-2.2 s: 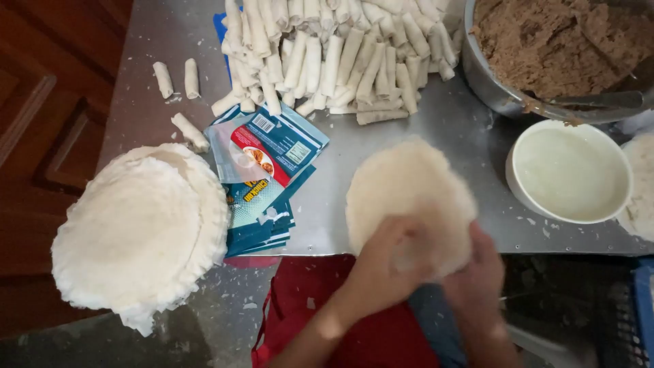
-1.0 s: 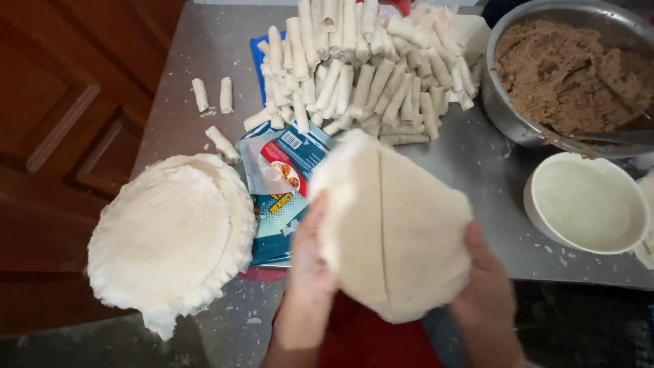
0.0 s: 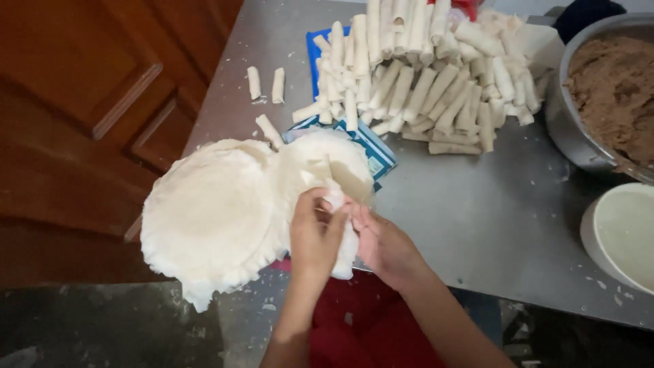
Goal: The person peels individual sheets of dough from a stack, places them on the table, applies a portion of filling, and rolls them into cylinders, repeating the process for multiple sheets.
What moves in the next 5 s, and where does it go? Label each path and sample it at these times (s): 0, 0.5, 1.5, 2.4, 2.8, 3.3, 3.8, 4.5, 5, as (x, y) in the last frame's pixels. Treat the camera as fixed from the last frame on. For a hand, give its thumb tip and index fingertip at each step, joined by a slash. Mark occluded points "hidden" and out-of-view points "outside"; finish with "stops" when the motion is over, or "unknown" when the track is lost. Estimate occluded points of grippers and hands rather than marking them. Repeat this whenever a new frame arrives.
metal fork: (636, 172) (636, 172) (636, 172) (636, 172) (636, 172) (636, 172) (636, 172) outside (629, 66)
thin dough sheet: (342, 227) (345, 213) (383, 244) (590, 214) (431, 252) (473, 235) stops
round dough sheet: hidden hidden hidden (291, 225) (316, 177) stops
left hand: (346, 212)/(327, 192) (298, 213)/(310, 193) (386, 246)/(380, 216) (273, 209)/(294, 202) (376, 231)/(374, 234) (475, 285)/(460, 288) (480, 274)/(455, 217) (475, 272)/(440, 202) (473, 263)/(442, 205)
right hand: (361, 204)/(335, 199) (368, 189)/(358, 202) (399, 243)/(383, 240) (606, 242)/(629, 223) (460, 216)/(454, 212) (604, 251)/(631, 220) (495, 182)/(496, 163) outside outside

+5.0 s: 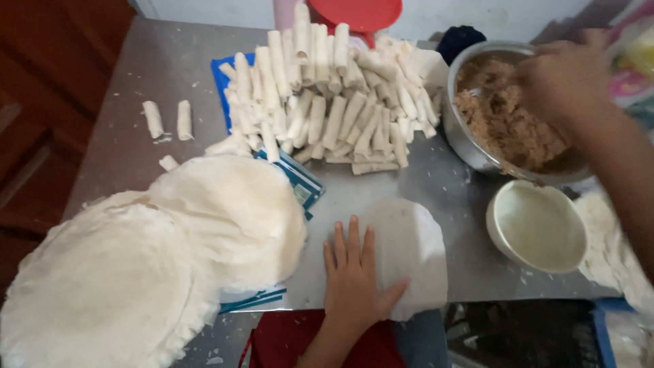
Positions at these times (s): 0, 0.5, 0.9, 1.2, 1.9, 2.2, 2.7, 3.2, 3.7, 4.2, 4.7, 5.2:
metal fork: (496, 88) (455, 273) (444, 228) (517, 149) (529, 173) stops
thin dough sheet: (402, 256) (402, 256) (402, 256) (410, 243) (407, 240) (397, 238) (401, 230) (401, 231) (408, 207) (398, 193) (365, 33) hidden
round dough sheet: (231, 222) (231, 222) (231, 222) (231, 222) (231, 222) (231, 222) (231, 222) (231, 222) (231, 222) (231, 222) (231, 222) (245, 217)
left hand: (406, 279)/(370, 227) (415, 309)/(380, 234) (399, 310)/(394, 250) (407, 258)/(412, 251) (395, 250)/(401, 254) (374, 263)/(379, 255) (397, 252)/(406, 250) (393, 233)/(396, 233) (418, 228)/(401, 188) (400, 194)/(398, 183) (351, 68)/(361, 50) (273, 225)/(271, 212)
right hand: (529, 95)/(521, 90) (486, 264)/(471, 269) (491, 233)/(472, 224) (543, 162)/(540, 154) (441, 266)/(434, 255) (412, 265)/(399, 253) (411, 252)/(413, 211) (411, 239)/(410, 237) (413, 193)/(413, 199) (415, 202)/(410, 189) (428, 194)/(420, 191) (424, 196)/(418, 194)

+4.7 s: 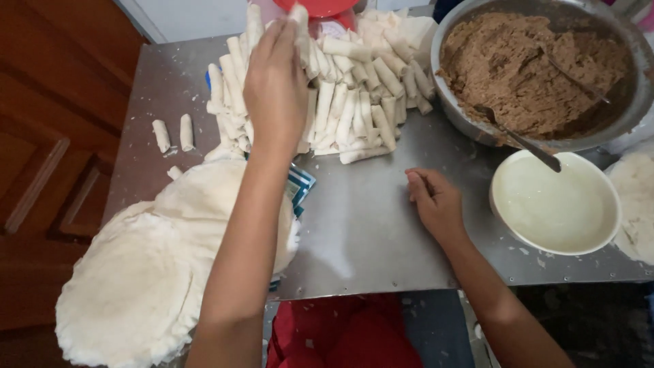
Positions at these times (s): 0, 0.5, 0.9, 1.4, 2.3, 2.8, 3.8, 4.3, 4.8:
round dough sheet: (209, 210) (227, 218) (296, 183) (346, 239) (371, 274) (367, 264) (337, 266) (354, 264) (321, 259)
left hand: (291, 64)/(297, 44) (260, 223)/(257, 211) (302, 209)/(309, 200) (380, 279)/(376, 256) (361, 251)/(361, 238) (353, 269)/(353, 230) (309, 243)/(320, 246) (323, 273)/(331, 254) (260, 240)/(265, 226)
right hand: (413, 178)/(407, 174) (409, 180)/(405, 178) (406, 204)/(395, 206) (396, 273)/(395, 265) (393, 236)/(381, 238) (371, 256)/(374, 254) (407, 251)/(402, 238) (359, 245)/(354, 239) (448, 214)/(441, 215)

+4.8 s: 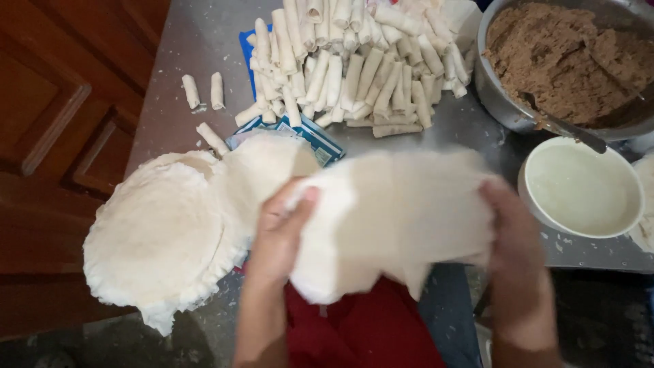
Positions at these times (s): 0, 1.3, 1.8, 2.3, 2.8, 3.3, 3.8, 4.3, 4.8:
metal fork: (565, 127) (565, 127) (565, 127) (541, 112) (496, 175) (455, 230) (448, 207) (507, 170) (576, 128)
round dough sheet: (353, 225) (257, 183) stops
thin dough sheet: (434, 210) (427, 213) (427, 213) (427, 213) (427, 213) (427, 213) (427, 213) (428, 200) (421, 201)
left hand: (312, 192)/(317, 180) (403, 229)/(403, 202) (415, 244)/(392, 201) (413, 235)/(370, 188) (408, 226)/(370, 183) (425, 266)/(396, 194) (418, 271)/(398, 201) (416, 201)/(408, 203) (416, 226)/(413, 216)
right hand: (487, 189)/(478, 191) (511, 202)/(545, 164) (435, 153)/(434, 138) (551, 131)/(556, 124) (595, 31)/(599, 12) (502, 228)/(478, 223) (488, 219)/(465, 206) (524, 149)/(521, 137) (439, 225)/(437, 211)

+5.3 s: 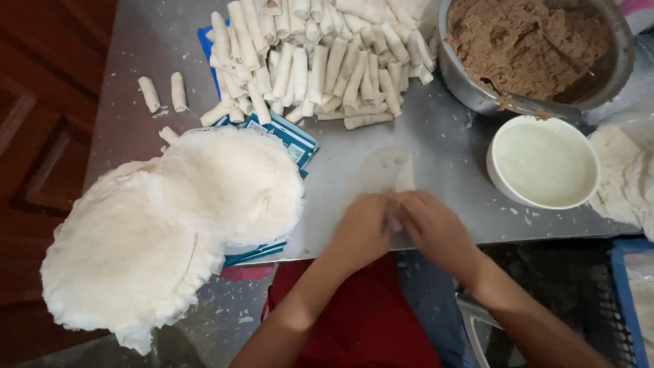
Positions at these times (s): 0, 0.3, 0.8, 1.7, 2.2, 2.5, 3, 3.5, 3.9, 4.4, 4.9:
round dough sheet: (231, 187) (231, 187) (231, 187) (231, 187) (231, 187) (231, 187) (231, 187) (200, 140) (369, 209) (376, 212) (375, 219)
thin dough sheet: (388, 184) (389, 185) (395, 180) (391, 167) (399, 143) (380, 147) outside outside stops
left hand: (384, 221)/(388, 208) (376, 220)/(382, 207) (382, 192)/(388, 186) (380, 169)/(387, 163) (398, 159)/(391, 137) (379, 140)/(386, 137) (299, 38)/outside (207, 156)/(218, 162) (369, 199)/(370, 183) (343, 178)/(353, 181) (303, 176)/(322, 178)
right hand: (398, 217)/(390, 204) (405, 229)/(385, 209) (407, 189)/(404, 182) (396, 162)/(394, 164) (424, 130)/(415, 127) (397, 153)/(388, 138) (407, 136)/(402, 142) (408, 146)/(401, 150) (411, 196)/(404, 201) (443, 165)/(409, 179) (435, 169)/(417, 163)

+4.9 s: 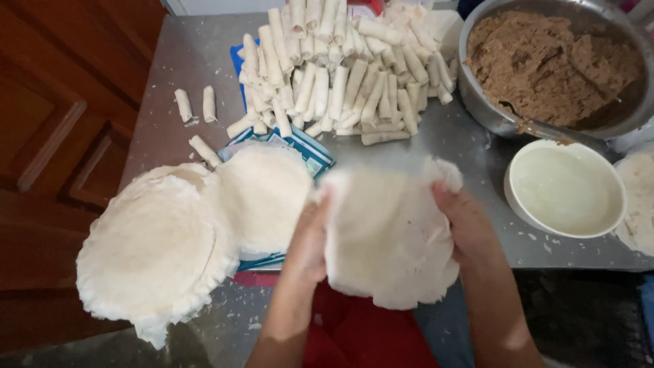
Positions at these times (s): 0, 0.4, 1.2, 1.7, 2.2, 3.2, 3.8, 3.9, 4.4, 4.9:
metal fork: (556, 132) (556, 132) (556, 132) (556, 132) (556, 132) hidden (446, 234) (427, 236) (492, 187) (563, 132)
round dough sheet: (386, 233) (364, 204) (189, 146) (207, 170) stops
thin dough sheet: hidden (422, 214) (381, 215) (409, 212) (409, 212) (409, 212) (409, 212) (409, 212) (409, 203) (411, 198)
left hand: (317, 187)/(337, 190) (338, 181)/(348, 190) (216, 146)/(184, 130) (412, 244)/(395, 198) (412, 262)/(387, 200) (407, 243)/(370, 192) (418, 265)/(379, 197) (418, 267)/(378, 198) (406, 222)/(403, 223) (389, 223)/(391, 219)
right hand: (448, 187)/(431, 180) (443, 186)/(449, 186) (378, 208)/(390, 167) (503, 179)/(533, 147) (430, 172)/(425, 149) (557, 37)/(571, 43) (489, 230)/(467, 231) (466, 235)/(447, 232) (547, 123)/(542, 124) (435, 226)/(429, 219)

